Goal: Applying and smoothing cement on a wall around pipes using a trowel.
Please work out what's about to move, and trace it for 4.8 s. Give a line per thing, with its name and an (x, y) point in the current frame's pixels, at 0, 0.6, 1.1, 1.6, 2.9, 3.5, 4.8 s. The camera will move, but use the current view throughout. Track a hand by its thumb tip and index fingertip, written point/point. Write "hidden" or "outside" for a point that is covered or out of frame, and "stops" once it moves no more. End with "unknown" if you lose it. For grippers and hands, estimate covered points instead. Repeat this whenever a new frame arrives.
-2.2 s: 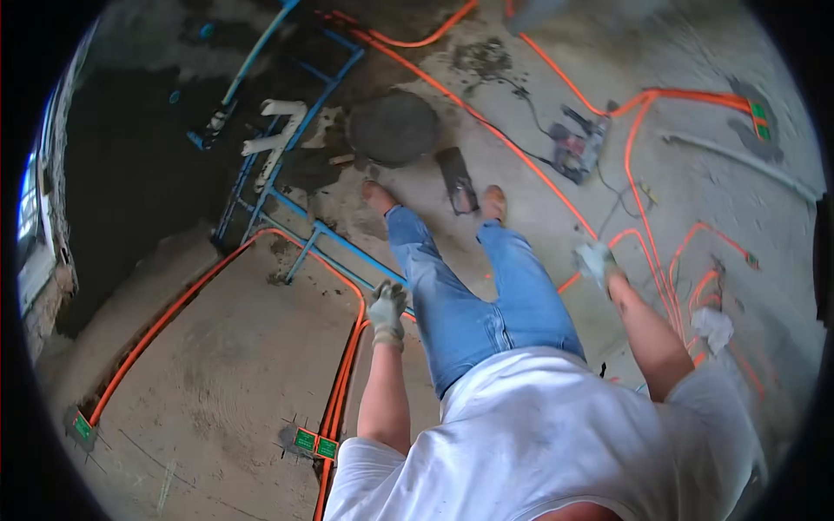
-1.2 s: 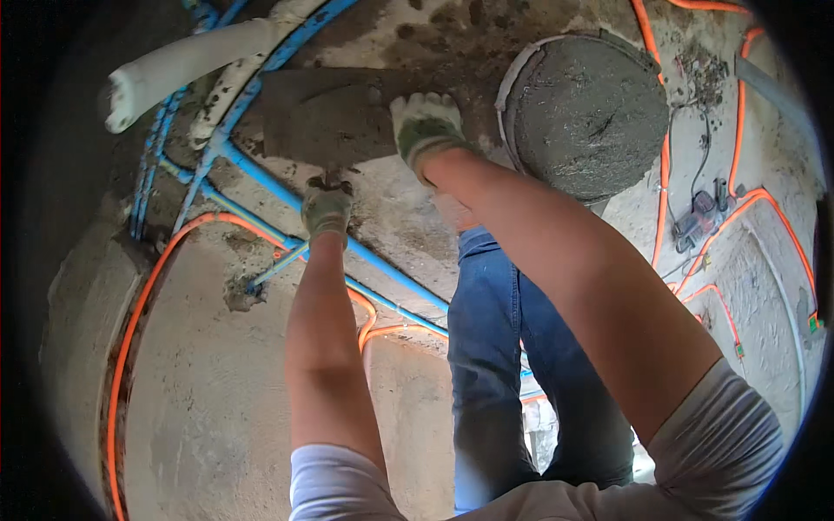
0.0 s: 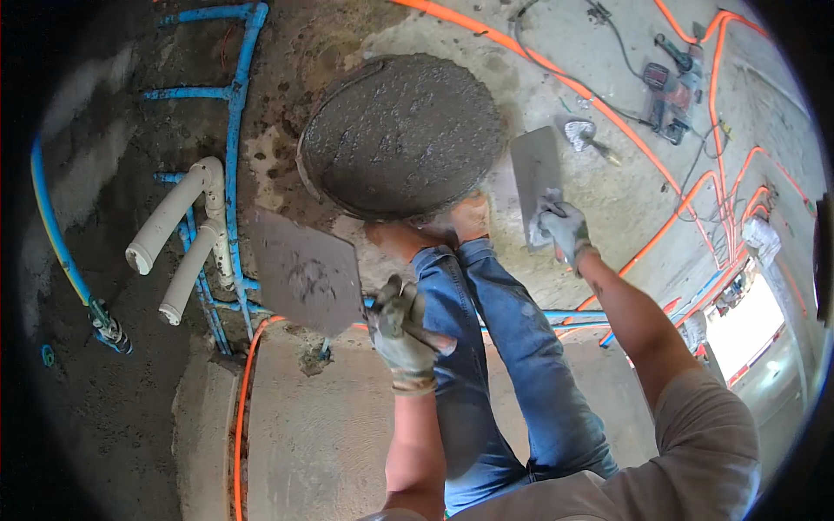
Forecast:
square plastering hawk board: (308, 272) (362, 316) (381, 230) (432, 215) hidden hidden hidden
rectangular steel plastering trowel: (538, 185) (479, 158) (498, 184) (668, 295) hidden hidden hidden
left hand: (393, 305)/(394, 283) (399, 353)/(400, 355) (393, 286)/(389, 280) (457, 295)/(454, 289) unknown
right hand: (544, 214)/(540, 204) (457, 174)/(466, 162) (452, 218)/(463, 211) (571, 371)/(588, 368) unknown

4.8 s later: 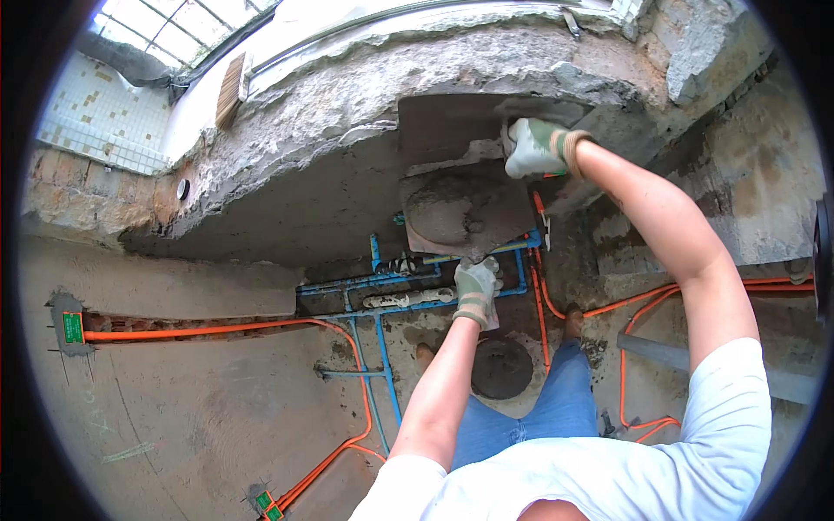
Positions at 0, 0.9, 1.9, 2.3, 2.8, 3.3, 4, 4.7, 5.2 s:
square plastering hawk board: (467, 208) (452, 225) (486, 201) (523, 226) (514, 196) (545, 188) (443, 201) (506, 194) (501, 206)
rectangular steel plastering trowel: (489, 126) (437, 146) (537, 221) (559, 153) (569, 120) (631, 126) (507, 164) (600, 121) (554, 127)
left hand: (483, 254)/(489, 262) (476, 252)/(488, 257) (506, 267)/(504, 262) (541, 289)/(537, 281) (548, 250)/(547, 249) (575, 245)/(572, 247) (504, 244)/(503, 245) (536, 249)/(530, 249) (530, 256)/(527, 258)
right hand: (518, 170)/(525, 160) (453, 190)/(458, 184) (540, 276)/(548, 260) (569, 187)/(572, 175) (591, 164)/(596, 158) (641, 177)/(645, 174) (505, 112)/(488, 136) (600, 196)/(606, 202) (564, 172)/(562, 166)

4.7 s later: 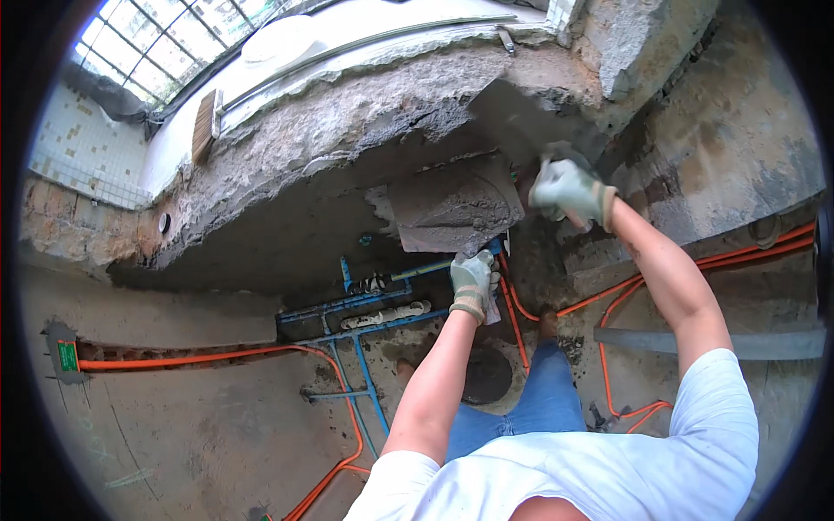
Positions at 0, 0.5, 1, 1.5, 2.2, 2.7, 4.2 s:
square plastering hawk board: (456, 206) (455, 217) (465, 214) (486, 203) (447, 269) (438, 285) (418, 234)
rectangular steel plastering trowel: (532, 128) (493, 139) (516, 153) (585, 141) (488, 234) (518, 248) (452, 147)
left hand: (490, 253)/(484, 254) (486, 260)/(483, 263) (497, 255)/(492, 258) (517, 249)/(513, 247) (481, 306)/(481, 295) (426, 314)/(418, 304) (446, 275)/(444, 277)
right hand: (538, 196)/(545, 200) (505, 179)/(505, 174) (534, 195)/(539, 192) (595, 179)/(600, 174) (493, 271)/(498, 249) (511, 254)/(509, 229) (472, 190)/(477, 183)

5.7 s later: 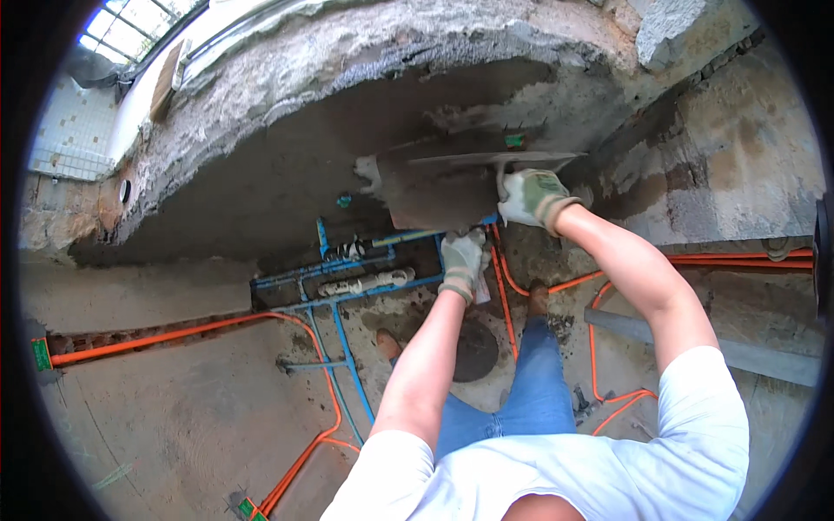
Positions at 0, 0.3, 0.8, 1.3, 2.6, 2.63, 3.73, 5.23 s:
square plastering hawk board: (440, 190) (433, 197) (463, 186) (454, 184) (462, 183) (476, 191) (452, 307) (309, 356)
rectangular steel plastering trowel: (495, 160) (507, 207) (542, 204) (478, 104) (552, 176) (555, 194) (579, 361) (538, 360)
round black bucket of cement: (474, 350) (474, 350) (474, 350) (474, 350) (474, 350) (474, 350) (476, 352) (368, 358)
left hand: (480, 234)/(481, 236) (441, 266)/(445, 263) (452, 277)/(448, 262) (475, 237)/(479, 238) (491, 232)/(490, 231) (495, 234)/(494, 233) (452, 348)/(438, 341) (345, 375)/(341, 371)
right hand: (507, 200)/(512, 194) (522, 237)/(512, 217) (542, 231)/(539, 208) (499, 147)/(506, 141) (547, 213)/(553, 205) (545, 223)/(551, 217) (568, 378)/(568, 371) (538, 376)/(542, 369)

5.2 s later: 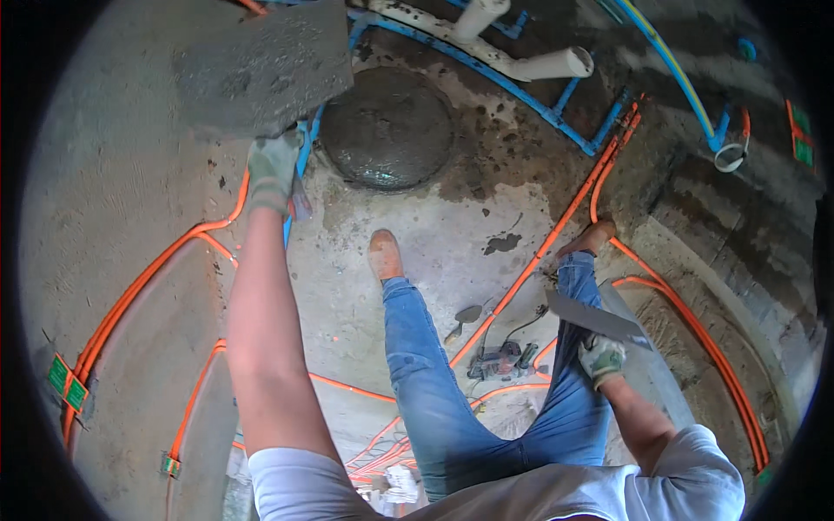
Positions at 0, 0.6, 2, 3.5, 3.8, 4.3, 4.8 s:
square plastering hawk board: (265, 70) (337, 255) (382, 226) (525, 134) (744, 211) hidden hidden
rectangular steel plastering trowel: (597, 320) (493, 99) (469, 162) (699, 237) (778, 359) (815, 307) hidden
left hand: (307, 142)/(301, 131) (394, 288)/(391, 287) (389, 271)/(394, 264) (503, 242)/(514, 230) (696, 312)/(687, 304) unknown
right hand: (585, 340)/(592, 333) (499, 133)/(514, 126) (435, 196)/(455, 191) (647, 279)/(646, 278) (751, 397)/(733, 395) unknown

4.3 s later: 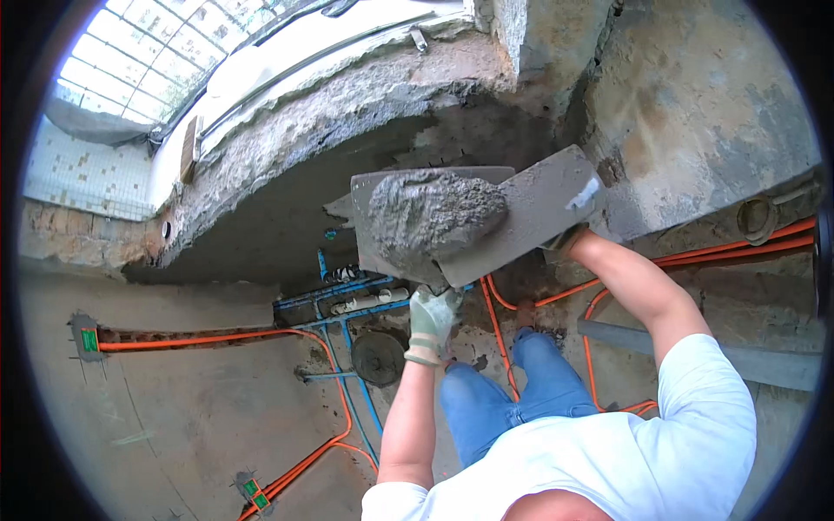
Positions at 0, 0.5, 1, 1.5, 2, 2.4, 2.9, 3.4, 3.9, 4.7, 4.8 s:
square plastering hawk board: (424, 221) (456, 193) (452, 193) (416, 237) (405, 263) (387, 250) (379, 254) (414, 219) (441, 239) (442, 204) (446, 207)
rectangular steel plastering trowel: (521, 216) (489, 118) (499, 113) (531, 140) (446, 171) (477, 134) (350, 153) (477, 162) (520, 200) (473, 133) (486, 138)
left hand: (444, 284)/(449, 281) (469, 236)/(470, 242) (482, 233)/(479, 244) (446, 281)/(448, 288) (436, 300)/(439, 305) (416, 293)/(417, 301) (416, 282)/(412, 291) (441, 266)/(430, 274) (452, 282)/(445, 275) (469, 241)/(467, 247) (471, 240)/(472, 247)
right hand: (514, 226)/(507, 201) (503, 152)/(512, 151) (519, 147)/(522, 149) (527, 163)/(527, 163) (433, 184)/(436, 192) (481, 124)/(471, 147) (352, 156)/(353, 183) (482, 215)/(498, 224) (520, 218)/(518, 194) (471, 162)/(482, 158) (480, 163)/(490, 157)

